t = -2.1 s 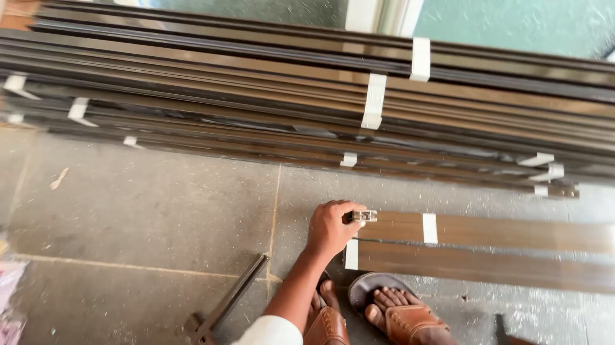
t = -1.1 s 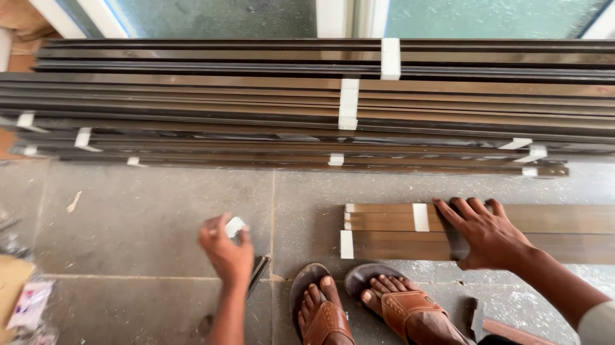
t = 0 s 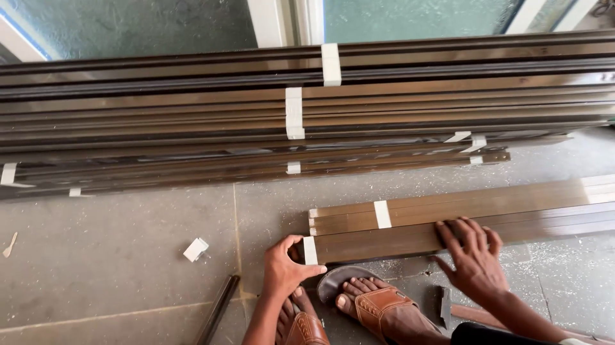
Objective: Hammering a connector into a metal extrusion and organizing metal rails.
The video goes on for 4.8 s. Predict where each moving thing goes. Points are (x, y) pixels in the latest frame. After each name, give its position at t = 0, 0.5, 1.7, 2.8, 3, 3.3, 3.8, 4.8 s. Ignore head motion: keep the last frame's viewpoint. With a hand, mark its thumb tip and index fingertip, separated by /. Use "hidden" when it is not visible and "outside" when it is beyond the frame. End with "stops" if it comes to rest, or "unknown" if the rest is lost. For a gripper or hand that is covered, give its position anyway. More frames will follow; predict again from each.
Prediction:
bronze rail bundle taped at the end: (437, 238) (425, 242) (386, 251) stops
bronze rail bundle with tape band: (452, 206) (452, 206) (425, 222) (462, 218) (460, 214) (448, 217) (404, 224) (392, 217)
left hand: (321, 268)/(300, 239) (307, 246)/(288, 253) (305, 261)/(287, 225) (307, 233)/(290, 224) (305, 224)/(288, 226) (289, 216)/(281, 237) (266, 253)/(272, 239) (304, 260)/(281, 249)
right hand: (434, 259)/(440, 220) (434, 261)/(451, 222) (425, 241)/(423, 207) (425, 225)/(432, 208) (420, 233)/(430, 204) (420, 220)/(423, 202) (414, 213)/(415, 194) (425, 266)/(396, 196)

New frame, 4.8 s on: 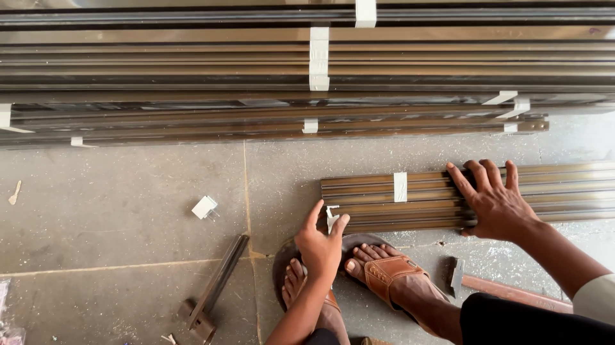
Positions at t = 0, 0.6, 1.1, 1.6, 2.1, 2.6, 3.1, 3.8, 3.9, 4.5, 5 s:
small silver metal connector: (204, 207) (204, 207) (204, 207) (204, 207) (204, 207) (204, 207) (204, 207) (204, 207) (204, 207) (280, 215) (335, 220)
bronze rail bundle with tape band: (456, 184) (432, 191) stops
scrap of white tape: (332, 213) (332, 207) (281, 219) (211, 235) (148, 276) hidden hidden (111, 215) (138, 176) stops
left hand: (343, 214)/(320, 199) (327, 209)/(326, 212) (319, 231)/(321, 229) (205, 233)/(207, 223) (158, 266)/(161, 259) (178, 254)/(173, 247) (156, 267)/(157, 262) (139, 243)/(118, 225) (162, 227)/(155, 208) (296, 216)/(285, 201) (338, 223)/(336, 208)
right hand: (464, 241)/(449, 165) (469, 243)/(449, 167) (466, 245)/(446, 168) (472, 243)/(460, 169) (485, 244)/(473, 171) (482, 238)/(475, 169) (483, 241)/(475, 171) (453, 239)/(455, 168) stops

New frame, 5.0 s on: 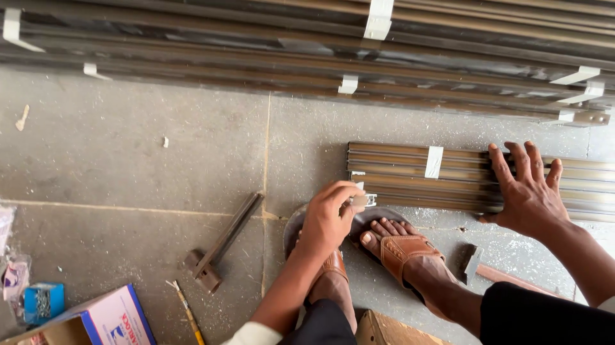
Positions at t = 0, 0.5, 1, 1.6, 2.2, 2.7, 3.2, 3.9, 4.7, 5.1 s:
small silver metal connector: (363, 200) (365, 200) (367, 195) (362, 190) (361, 190) (366, 188) (370, 190) (376, 188) (370, 187) (366, 188)
hammer with reddish handle: (504, 279) (504, 279) (504, 279) (504, 279) (504, 279) (504, 279) (500, 265) (486, 236) (464, 221) (457, 220)
left hand: (359, 204)/(358, 188) (363, 200)/(360, 187) (370, 205)/(362, 186) (365, 204)/(362, 183) (361, 200)/(363, 180) stops
right hand: (478, 225)/(493, 146) (477, 223)/(494, 144) (477, 223)/(495, 144) (477, 223)/(497, 145) (449, 228)/(464, 171) (366, 227)/(378, 209) (372, 228)/(379, 212) (373, 232)/(380, 216) (449, 228)/(427, 190) (444, 225)/(420, 194)

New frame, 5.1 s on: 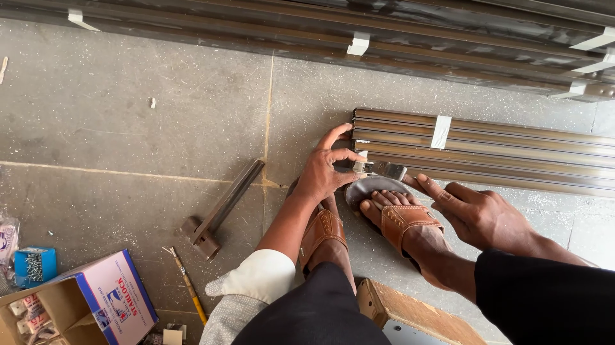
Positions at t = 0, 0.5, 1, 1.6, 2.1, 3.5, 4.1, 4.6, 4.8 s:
right hand: (442, 209)/(420, 176) (445, 207)/(426, 176) (447, 206)/(416, 177) (455, 218)/(447, 179) (448, 208)/(416, 184) (446, 219)/(439, 181) stops

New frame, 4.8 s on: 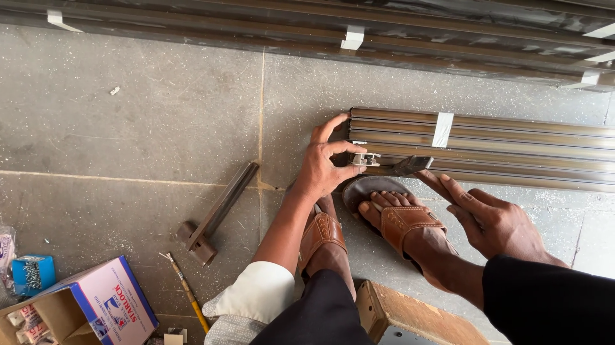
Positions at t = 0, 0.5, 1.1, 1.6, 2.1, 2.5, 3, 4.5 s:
small silver metal connector: (365, 159) (365, 159) (362, 162) (360, 168) (357, 168) (362, 172) (362, 158) (363, 150)
left hand: (363, 170)/(364, 152) (363, 172)/(363, 154) (364, 175)/(362, 158) (363, 178)/(362, 162) (362, 179)/(359, 164) (362, 180)/(357, 167) (360, 171)/(358, 149) (361, 165)/(362, 147)
right hand: (450, 214)/(443, 177) (461, 212)/(452, 172) (450, 215)/(434, 171) (444, 209)/(420, 171) (445, 205)/(422, 171) (454, 212)/(446, 172) (448, 214)/(443, 173) (452, 209)/(447, 168)

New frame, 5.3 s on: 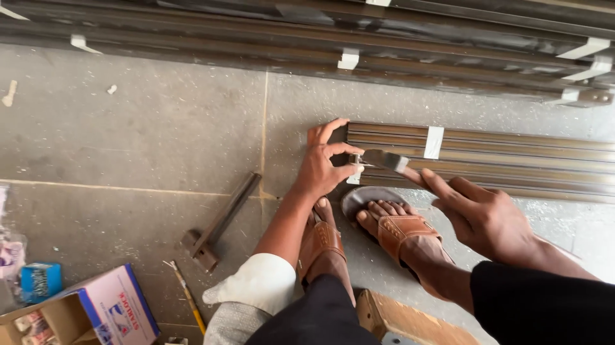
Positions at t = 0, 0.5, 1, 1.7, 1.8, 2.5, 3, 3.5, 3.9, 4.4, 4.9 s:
small silver metal connector: (357, 159) (358, 159) (358, 152) (359, 152) (360, 152) (378, 125) (375, 129) (372, 125) (371, 129) stops
hammer with reddish handle: (444, 194) (439, 188) (437, 186) (467, 165) (466, 165) (467, 172) (473, 170) (471, 164) stops
left hand: (359, 172)/(360, 156) (354, 172)/(355, 155) (356, 163)/(355, 143) (357, 162)/(357, 145) (356, 160)/(358, 142) (368, 129)/(372, 113) (366, 131)/(368, 117) (362, 129)/(368, 111) (362, 132)/(370, 119) (363, 130)/(367, 121) (362, 131)/(364, 121)
right hand: (439, 207)/(425, 172) (443, 208)/(432, 171) (439, 205)/(430, 165) (476, 188)/(476, 155) (472, 190)/(473, 156) (469, 196)/(474, 163) (475, 191)/(481, 158) (472, 185)/(476, 147) (473, 187)/(478, 151) (475, 189)/(478, 152) (470, 186)/(476, 150)

